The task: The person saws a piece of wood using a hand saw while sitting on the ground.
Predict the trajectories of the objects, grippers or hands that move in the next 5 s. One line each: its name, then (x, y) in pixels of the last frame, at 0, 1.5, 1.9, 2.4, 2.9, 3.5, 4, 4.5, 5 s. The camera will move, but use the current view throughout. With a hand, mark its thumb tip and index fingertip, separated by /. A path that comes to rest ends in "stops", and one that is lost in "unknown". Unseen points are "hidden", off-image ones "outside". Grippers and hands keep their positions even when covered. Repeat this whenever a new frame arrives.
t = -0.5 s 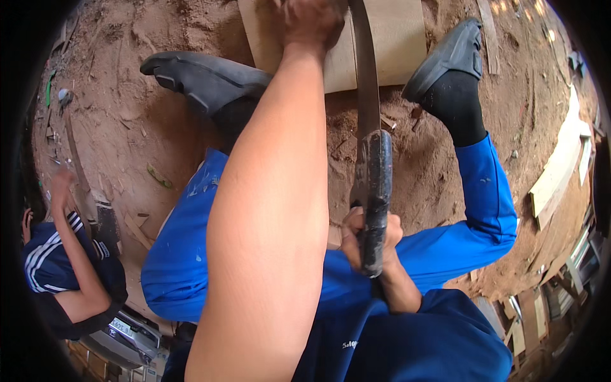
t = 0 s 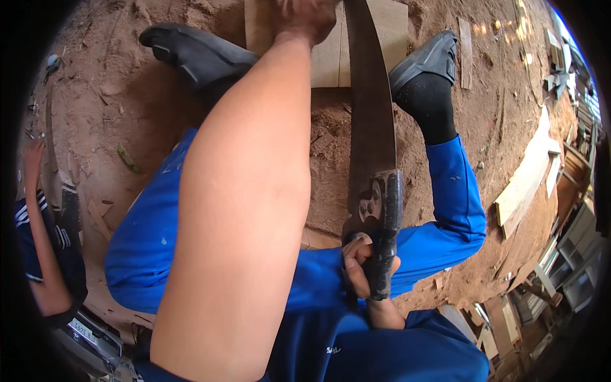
hand saw with black handle: (372, 138) (329, 138) (329, 155) (344, 190) (345, 198) (349, 203) (333, 197) (347, 200) (336, 106)
left hand: outside outside outside outside outside outside (345, 18)/(312, 19) (358, 47)/(325, 51) outside
right hand: (347, 257)/(355, 260) (315, 219)/(320, 219) (321, 250)/(327, 246) (352, 308)/(357, 307) (341, 303)/(346, 305) (337, 318)/(344, 314) (322, 319)/(332, 315) (327, 334)/(331, 318) (302, 247)/(319, 229)

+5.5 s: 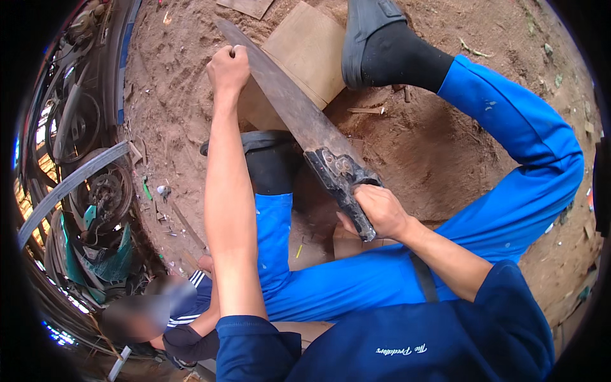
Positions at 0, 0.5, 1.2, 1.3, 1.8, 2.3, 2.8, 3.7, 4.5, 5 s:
hand saw with black handle: (304, 119) (305, 117) (323, 134) (319, 133) (326, 136) (352, 125) (364, 106) (341, 109) (335, 102) (334, 101)
left hand: (241, 46)/(239, 58) (235, 42)/(235, 52) (254, 53)/(251, 70) (252, 52)/(250, 69) (258, 54)/(256, 70) (261, 41)/(257, 49) (275, 28)/(269, 29) (238, 67)/(242, 70) stops
right hand: (346, 215)/(357, 206) (348, 209)/(360, 202) (373, 233)/(381, 227) (368, 236)/(377, 230) (372, 235)/(379, 226) (404, 202)/(410, 198) (359, 193)/(365, 130) (337, 114)/(320, 82) stops

